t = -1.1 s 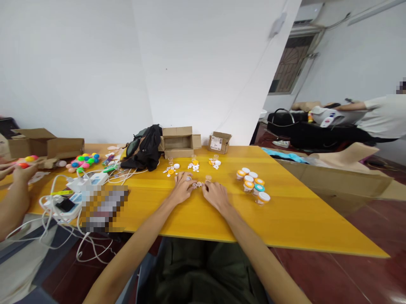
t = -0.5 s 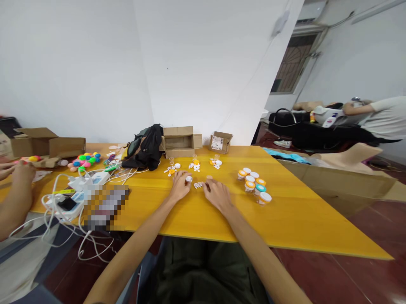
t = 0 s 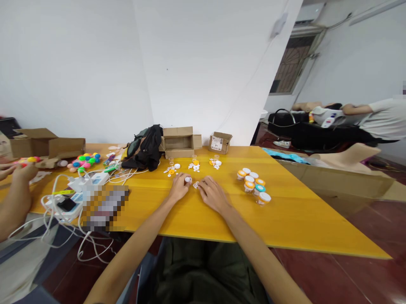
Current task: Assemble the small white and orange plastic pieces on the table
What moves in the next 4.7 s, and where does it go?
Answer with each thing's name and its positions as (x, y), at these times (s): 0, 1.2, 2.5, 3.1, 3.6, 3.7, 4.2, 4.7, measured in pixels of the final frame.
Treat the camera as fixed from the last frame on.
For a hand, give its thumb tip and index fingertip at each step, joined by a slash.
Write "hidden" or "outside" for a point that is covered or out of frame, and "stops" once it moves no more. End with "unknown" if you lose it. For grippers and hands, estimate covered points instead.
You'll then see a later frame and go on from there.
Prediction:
white round cap: (188, 180) (196, 181) stops
left hand: (189, 182)/(192, 179) (198, 185)/(200, 178) (201, 185)/(202, 179) (202, 187)/(201, 179) (200, 187)/(201, 180) (199, 187)/(200, 180) (198, 187)/(199, 181) (200, 189)/(199, 184)

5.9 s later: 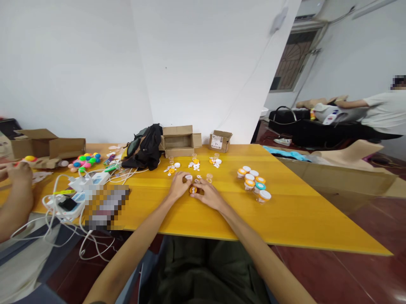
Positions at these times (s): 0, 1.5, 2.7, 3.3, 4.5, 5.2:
left hand: (189, 180)/(192, 178) (187, 185)/(195, 181) (192, 193)/(198, 188) stops
right hand: (190, 195)/(189, 191) (196, 189)/(191, 189) stops

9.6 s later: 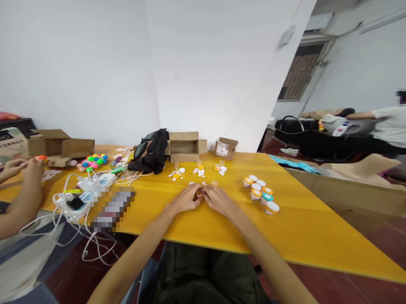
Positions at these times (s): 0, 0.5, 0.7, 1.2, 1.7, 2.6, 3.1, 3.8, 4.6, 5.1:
orange round plastic housing: (199, 194) (199, 195) (199, 194) (202, 193) (202, 193) (204, 190) (205, 188) (211, 186) (209, 191) (208, 194)
left hand: (198, 199)/(204, 194) (198, 198)/(205, 192) (198, 198)/(206, 192) (201, 197)/(206, 192) (203, 197)/(206, 194) (203, 195)/(204, 196) (202, 193)/(210, 192) (198, 188)/(199, 191) (198, 192)/(203, 194) (202, 196)/(204, 198)
right hand: (205, 195)/(200, 194) (210, 194)/(206, 195) (211, 195)/(206, 195) (208, 193)/(203, 194) (203, 193)/(204, 192) (202, 190)/(204, 190) (206, 188)/(206, 188) (211, 183)/(211, 185) (211, 190)/(206, 191) (211, 191)/(205, 191)

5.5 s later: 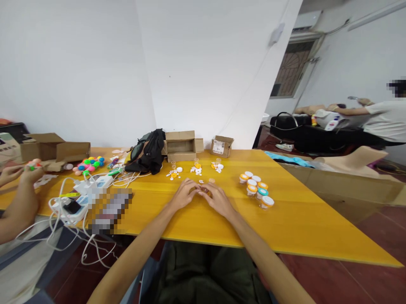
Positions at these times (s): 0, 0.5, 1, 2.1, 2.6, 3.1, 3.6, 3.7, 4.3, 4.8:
left hand: (200, 190)/(202, 193) (200, 190)/(202, 194) (198, 189)/(200, 192) (194, 190)/(199, 190) (193, 189)/(197, 186) (195, 193)/(199, 191) (193, 189)/(196, 186) (194, 189)/(197, 187) (197, 194)/(199, 189) (194, 189)/(200, 186)
right hand: (200, 191)/(197, 191) (199, 193)/(197, 194) (204, 189)/(200, 189) (200, 191)/(196, 192) (204, 187)/(200, 189) (202, 193)/(201, 193) (206, 183)/(205, 184) (207, 181)/(207, 182) (205, 188)/(202, 188) (210, 185)/(205, 181)

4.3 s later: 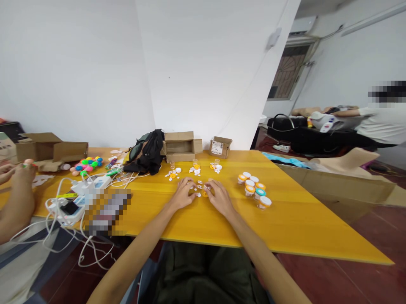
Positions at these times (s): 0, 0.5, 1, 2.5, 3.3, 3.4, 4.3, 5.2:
white round cap: hidden hidden hidden (181, 187) hidden hidden hidden (147, 186)
orange round plastic housing: hidden (206, 194) (206, 194) hidden (160, 203) stops
bunch of small white plastic pieces: (199, 188) (199, 188) (199, 188) hidden hidden hidden hidden (154, 190)
left hand: (195, 194)/(198, 190) (192, 190)/(199, 187) (205, 202)/(201, 180) (173, 165)/(173, 167) (157, 170)/(161, 169) (161, 179)/(163, 173) (162, 187)/(165, 191) (212, 188)/(215, 190)
right hand: (204, 189)/(201, 188) (208, 185)/(204, 181) (206, 183)/(204, 177) (176, 192)/(177, 187) (145, 187)/(144, 184) (148, 181)/(146, 179) (195, 202)/(191, 202) (239, 194)/(238, 191)

